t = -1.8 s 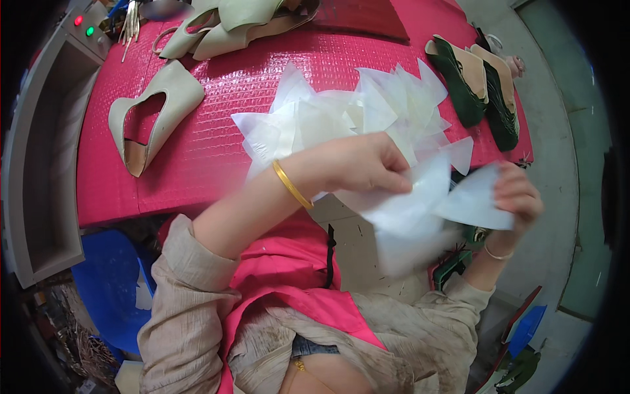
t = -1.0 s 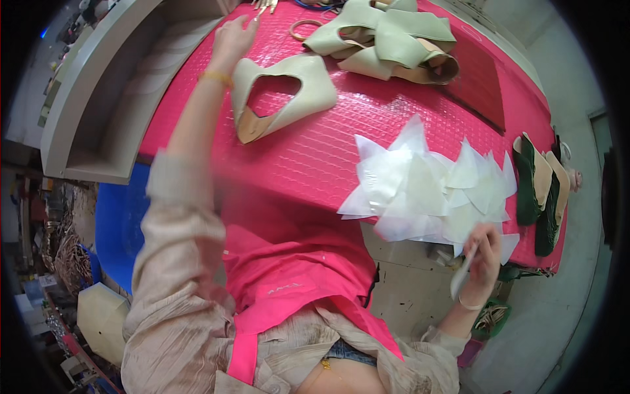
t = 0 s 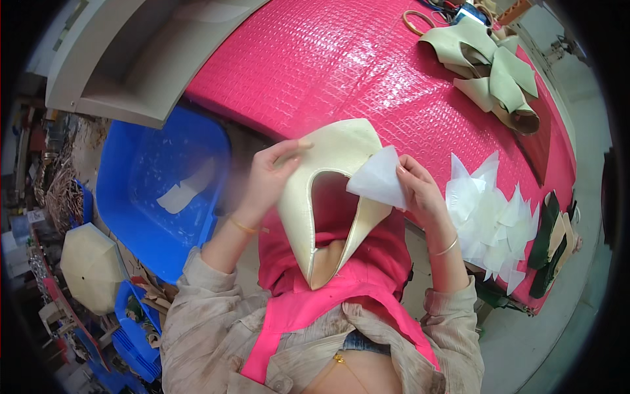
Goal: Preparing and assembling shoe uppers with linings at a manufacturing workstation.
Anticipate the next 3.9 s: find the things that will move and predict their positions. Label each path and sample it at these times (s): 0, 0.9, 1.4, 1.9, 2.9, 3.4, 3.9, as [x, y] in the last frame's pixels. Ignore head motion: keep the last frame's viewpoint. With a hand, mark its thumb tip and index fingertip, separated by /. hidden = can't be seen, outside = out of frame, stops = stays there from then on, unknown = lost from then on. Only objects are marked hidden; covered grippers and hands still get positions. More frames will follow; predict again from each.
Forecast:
cream and green shoe upper with tan lining: [330, 172] [349, 190] [350, 194] [352, 190] [342, 93] stops
white triangular toe reinforcement piece: [380, 179] [355, 158] [352, 157] [355, 156] [347, 44] stops
long white curved reinforcement strip: hidden hidden hidden hidden [195, 11] [197, 7] [223, 2]
left hand: [302, 164]/[312, 147] [340, 135]/[332, 138] [314, 173]/[323, 154] [320, 175]/[331, 161] [236, 13]/[236, 8] [228, 6]/[227, 3] outside
right hand: [401, 167]/[392, 170] [376, 146]/[380, 144] [375, 154]/[383, 148] [365, 208]/[371, 172] [375, 28]/[373, 14] [407, 52]/[399, 46] [261, 24]/outside

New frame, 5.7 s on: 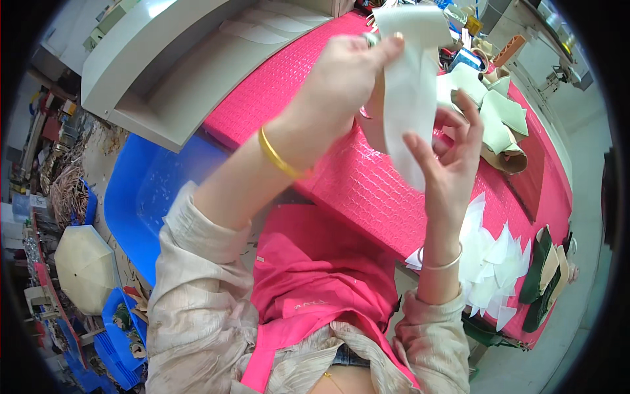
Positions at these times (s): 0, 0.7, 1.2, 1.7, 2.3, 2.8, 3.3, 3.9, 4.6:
cream and green shoe upper with tan lining: [445, 91] [423, 111] [412, 121] [398, 132] [397, 138] [417, 153] [387, 136] [364, 135] [357, 108]
white triangular toe reinforcement piece: hidden hidden [370, 98] [366, 114] [365, 120] [388, 149] hidden hidden hidden
long white curved reinforcement strip: [408, 89] [425, 93] [433, 161] [404, 165] [387, 180] [414, 177] [382, 144] [359, 116] [347, 112]
left hand: [400, 38]/[412, 61] [425, 3]/[444, 40] [392, 163]/[398, 148] [378, 191]/[385, 179] [390, 184]/[397, 144] [387, 198]/[394, 194] [360, 131]/[375, 141] [328, 83]/[354, 102] [326, 74]/[340, 101]
right hand: [410, 128]/[452, 92] [404, 117]/[417, 112] [461, 155]/[465, 142] [426, 126]/[427, 120] [455, 127]/[437, 136] [482, 100]/[460, 107] [436, 71]/[419, 97] [385, 138]/[368, 151] [355, 145]/[346, 136]

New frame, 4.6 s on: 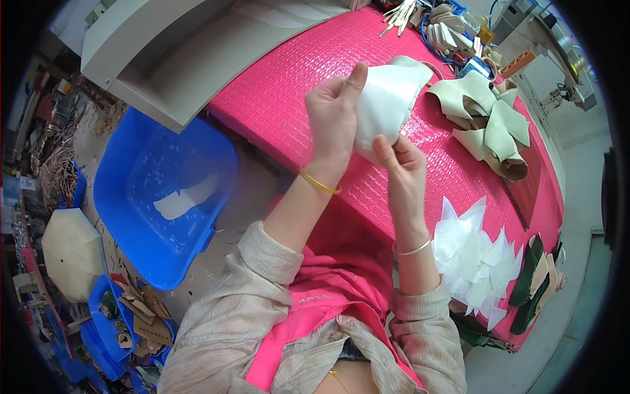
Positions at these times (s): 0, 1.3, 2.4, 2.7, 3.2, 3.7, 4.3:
cream and green shoe upper with tan lining: [389, 103] [391, 107] [376, 81] [395, 133] [440, 118] [431, 74] [403, 94]
white triangular toe reinforcement piece: hidden [362, 69] hidden hidden hidden [379, 155] hidden
long white curved reinforcement strip: [384, 106] [409, 124] [350, 42] hidden hidden hidden hidden
left hand: [361, 65]/[368, 94] [403, 177]/[405, 176] [337, 51]/[307, 35] [357, 102]/[377, 112] [398, 16]/[456, 44] outside/[434, 2] [376, 137]/[385, 122]
right hand: [378, 140]/[368, 130] [436, 109]/[408, 119] [416, 94]/[422, 86] [400, 67]/[391, 80] [440, 80]/[464, 63] [484, 59]/[470, 46] [464, 70]/[448, 76]

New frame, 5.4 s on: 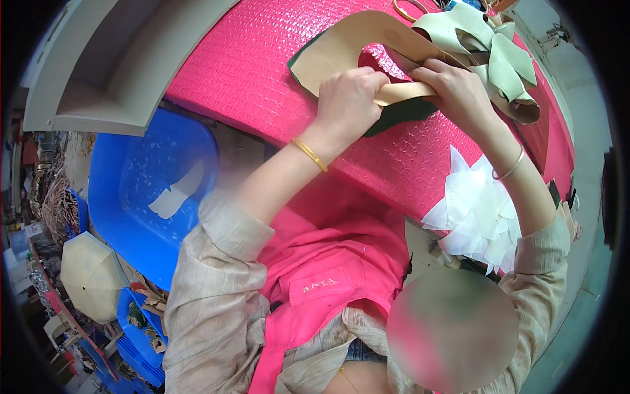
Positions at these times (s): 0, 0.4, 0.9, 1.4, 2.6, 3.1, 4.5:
cream and green shoe upper with tan lining: [369, 59] [382, 56] [334, 80] [329, 82] [365, 83] [370, 84] [379, 97]
left hand: [381, 92]/[383, 84] [377, 99]/[378, 95] [364, 112]/[356, 106] [353, 108]/[345, 98] [404, 144]/[406, 123] [416, 141]/[420, 122] [356, 159]/[359, 139]
right hand: [431, 88]/[422, 80] [417, 97]/[410, 86] [389, 105]/[391, 103] [376, 115]/[392, 104] [416, 112]/[414, 102] [431, 112]/[422, 94] [377, 124]/[370, 107]

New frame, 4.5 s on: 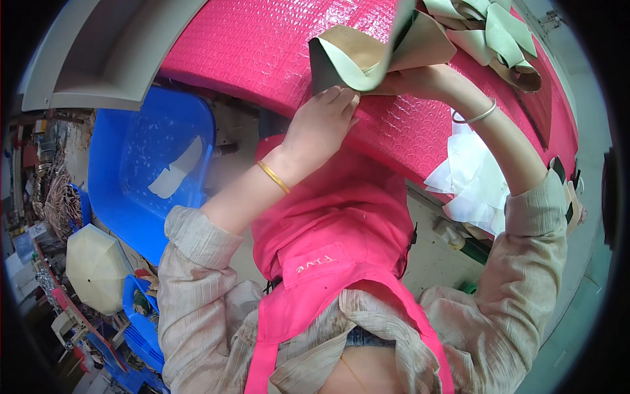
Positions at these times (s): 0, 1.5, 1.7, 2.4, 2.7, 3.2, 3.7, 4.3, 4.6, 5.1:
cream and green shoe upper with tan lining: [374, 57] [357, 55] [353, 59] [367, 55] [369, 54] [390, 49] [410, 53] [422, 58] [419, 75] [417, 59]
left hand: [353, 119]/[355, 98] [324, 128]/[325, 108] [327, 127]/[328, 104] [348, 129]/[359, 108] [357, 126]/[365, 105] [384, 127]/[387, 105] [405, 122]/[410, 100] [419, 117]/[425, 96] [372, 127]/[385, 104] [327, 84]/[328, 76]
right hand: [373, 85]/[366, 68] [373, 96]/[364, 74] [355, 85]/[353, 66] [372, 97]/[364, 76] [381, 90]/[384, 79] [400, 89]/[404, 78] [416, 85]/[417, 79] [424, 81]/[420, 69] [410, 123]/[400, 89] [354, 108]/[358, 67]

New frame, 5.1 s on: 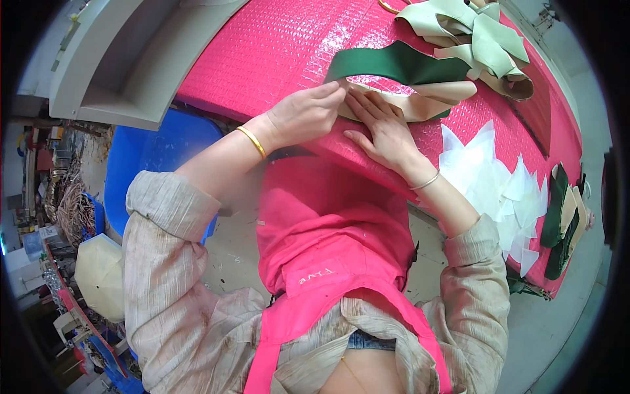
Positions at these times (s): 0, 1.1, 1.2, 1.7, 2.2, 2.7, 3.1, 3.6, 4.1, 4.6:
cream and green shoe upper with tan lining: [404, 81] [390, 98] [390, 97] [399, 91] [384, 72] [295, 136] [343, 105] [384, 111] [376, 133] [384, 131]
white triangular toe reinforcement piece: hidden hidden hidden hidden hidden [273, 107] [335, 61] [376, 59] [366, 88] [349, 102]
left hand: [322, 110]/[323, 103] [395, 171]/[397, 148] [395, 172]/[398, 148] [411, 170]/[410, 145] [427, 161]/[424, 143] [247, 155]/[262, 150] [319, 67]/[313, 68] [382, 57]/[370, 13] [346, 118]/[344, 114] [357, 212]/[333, 202]
right hand: [348, 132]/[350, 93] [436, 158]/[433, 145] [435, 158]/[432, 145] [444, 160]/[441, 148] [437, 133]/[433, 127] [325, 111]/[308, 93] [385, 107]/[386, 96] [410, 83]/[411, 79] [403, 119]/[387, 93] [393, 70]/[392, 77]

